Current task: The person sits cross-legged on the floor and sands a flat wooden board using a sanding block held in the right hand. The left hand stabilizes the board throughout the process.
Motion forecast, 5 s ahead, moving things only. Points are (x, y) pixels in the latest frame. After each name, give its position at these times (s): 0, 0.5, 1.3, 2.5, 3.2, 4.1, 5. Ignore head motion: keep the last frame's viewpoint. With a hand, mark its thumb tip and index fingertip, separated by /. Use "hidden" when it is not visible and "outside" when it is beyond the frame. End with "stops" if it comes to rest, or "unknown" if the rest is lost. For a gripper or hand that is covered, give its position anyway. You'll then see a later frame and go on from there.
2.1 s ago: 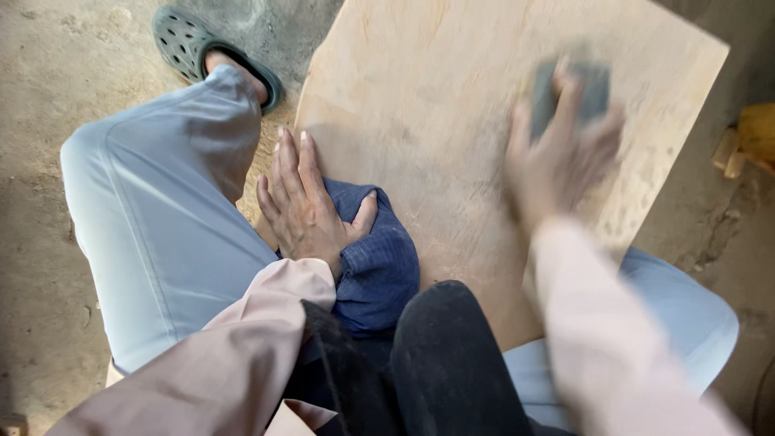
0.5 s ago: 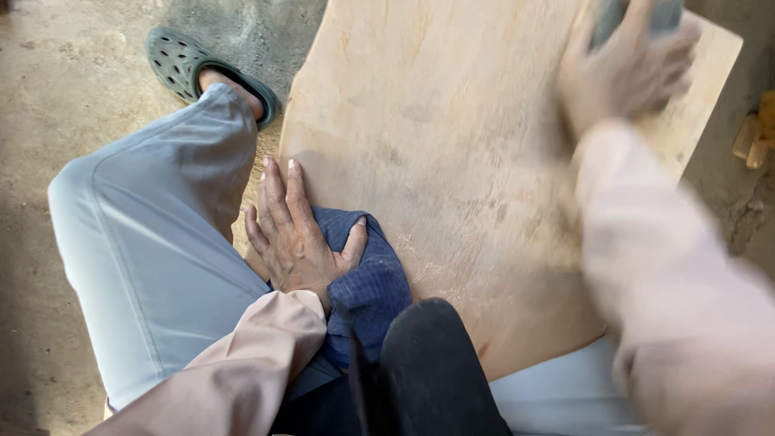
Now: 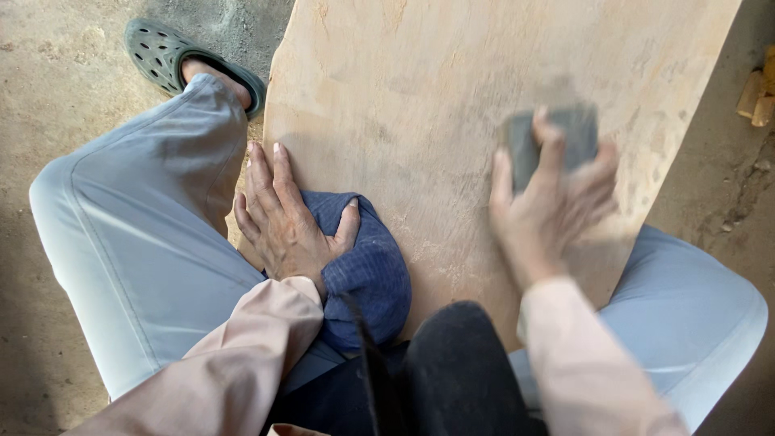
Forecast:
gray sanding block: (552, 150) (595, 114) (577, 170) (623, 181) (649, 199) (735, 56) outside
dark blue cloth: (357, 266) (349, 271) (358, 269) (349, 273) (361, 274) (366, 281) (379, 286)
left hand: (354, 208)/(277, 151) (347, 210)/(269, 150) (351, 208)/(277, 145) (348, 209)/(272, 145) (354, 211)/(279, 148) (367, 216)/(296, 148) (378, 223)/(297, 160)
right hand: (505, 148)/(544, 104) (539, 124)/(590, 81) (529, 162)/(572, 122) (575, 168)/(624, 137) (601, 174)/(656, 143) (688, 77)/(725, 62) outside

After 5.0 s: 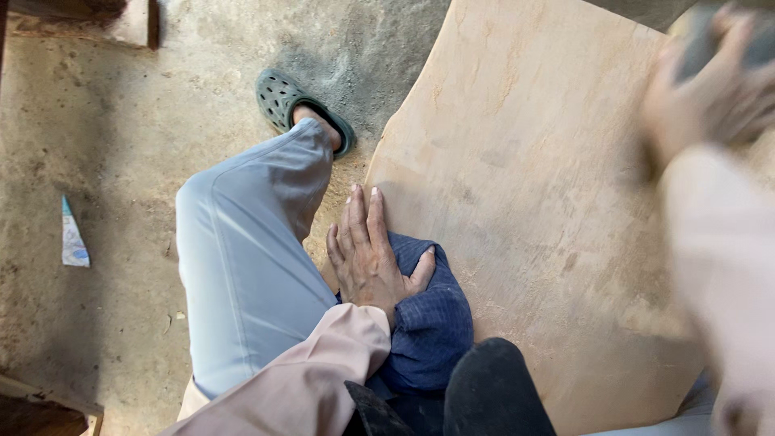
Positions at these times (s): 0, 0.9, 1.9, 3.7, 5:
gray sanding block: (724, 48) (551, 175) (644, 4) hidden (419, 109)
dark blue cloth: (424, 309) (431, 300) (430, 276) (270, 364) (283, 237)
left hand: (429, 254)/(373, 191) (435, 248)/(374, 186) (440, 239)/(411, 180) (228, 361)/(248, 323) (220, 205)/(210, 208)
right hand: (644, 89)/(687, 62) (513, 177)/(543, 141) (590, 20)/outside (450, 24)/(491, 17) (410, 141)/(405, 93)

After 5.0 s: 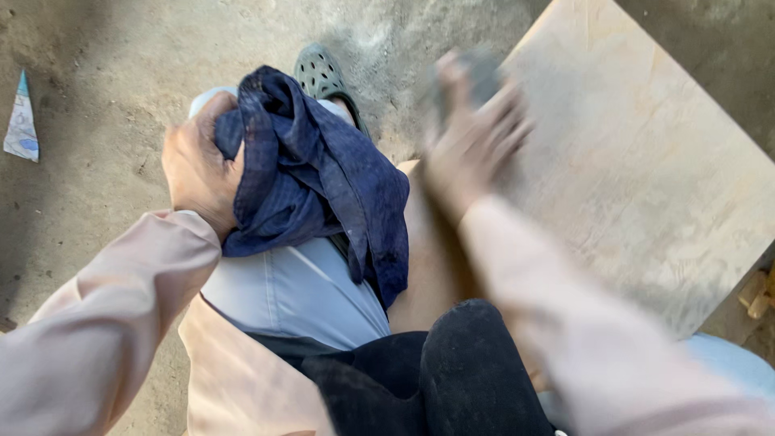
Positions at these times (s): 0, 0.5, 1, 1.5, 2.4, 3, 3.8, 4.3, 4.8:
gray sanding block: (467, 92) (559, 7) (577, 27) (494, 118) (535, 37) (479, 96) (409, 170) (516, 68) (606, 28)
dark blue cloth: (312, 176) (310, 173) (321, 179) (314, 170) (314, 180) (311, 169) (298, 166) (304, 168) (320, 169)
right hand: (448, 121)/(460, 72) (509, 22)/outside (531, 32)/(570, 19) (463, 135)/(490, 94) (493, 31)/(529, 1) unknown

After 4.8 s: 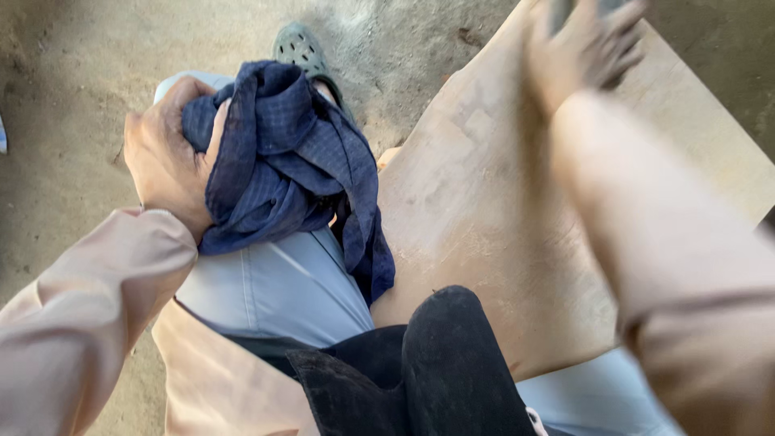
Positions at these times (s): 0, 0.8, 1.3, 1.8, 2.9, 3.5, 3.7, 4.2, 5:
gray sanding block: (579, 12) (428, 160) (456, 57) (488, 20) (630, 17) (654, 132) (625, 187) (738, 165) (672, 283)
dark blue cloth: (288, 163) (280, 164) (281, 172) (280, 162) (302, 173) (427, 256) (413, 249) (397, 235) (403, 232)
left hand: (228, 102)/(209, 112) (229, 105)/(207, 114) (228, 110)/(209, 120) (226, 99)/(211, 108) (261, 125)/(229, 112) (463, 254)/(449, 229) (450, 232)/(435, 213) (433, 217)/(416, 202) (434, 220)/(419, 204)
right hand: (520, 34)/(551, 17) (408, 172)/(419, 130) (417, 95)/(424, 48) (435, 71)/(436, 37) (570, 35)/outside (595, 133)/(643, 119) (571, 181)/(629, 162) (691, 137)/(764, 141) (632, 258)/(685, 255)

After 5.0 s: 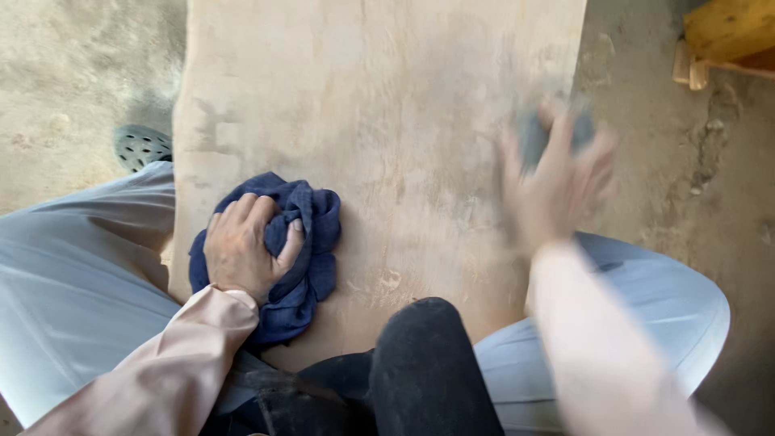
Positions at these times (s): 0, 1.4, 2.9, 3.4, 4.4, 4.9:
gray sanding block: (555, 140) (594, 59) outside outside (475, 165) (465, 125)
dark blue cloth: (276, 252) (276, 247) (282, 254) (288, 246) (294, 242) (296, 246)
left hand: (300, 224)/(277, 220) (302, 220)/(280, 216) (304, 228)/(283, 221) (314, 219)/(294, 211) (317, 216)/(296, 213) (320, 221)/(296, 218)
right hand: (506, 140)/(548, 106) (547, 66)/(595, 41) outside outside (418, 193)/(470, 107) (401, 156)/(464, 68)

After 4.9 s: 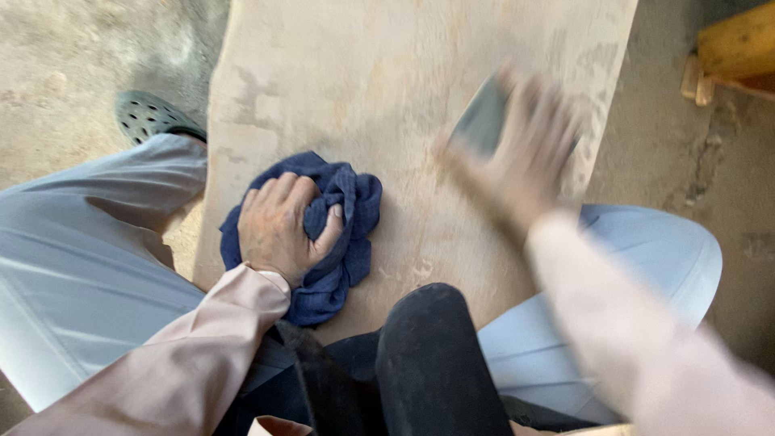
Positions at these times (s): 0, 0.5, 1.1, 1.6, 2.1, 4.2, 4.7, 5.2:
gray sanding block: (503, 124) outside outside (570, 67) (431, 155) (250, 63) outside outside
dark blue cloth: (310, 233) (320, 245) (323, 237) (365, 297) (327, 279) (310, 255) stops
left hand: (338, 209)/(312, 203) (352, 216)/(327, 206) (352, 212)/(328, 201) (407, 314)/(388, 286) (348, 270)/(322, 245) (375, 248)/(361, 215) (367, 254)/(357, 230) (369, 258)/(361, 229)
right hand: (431, 148)/(509, 61) (471, 1)/outside outside (505, 63)/outside (368, 179)/(408, 115) (200, 99)/(219, 2) outside outside

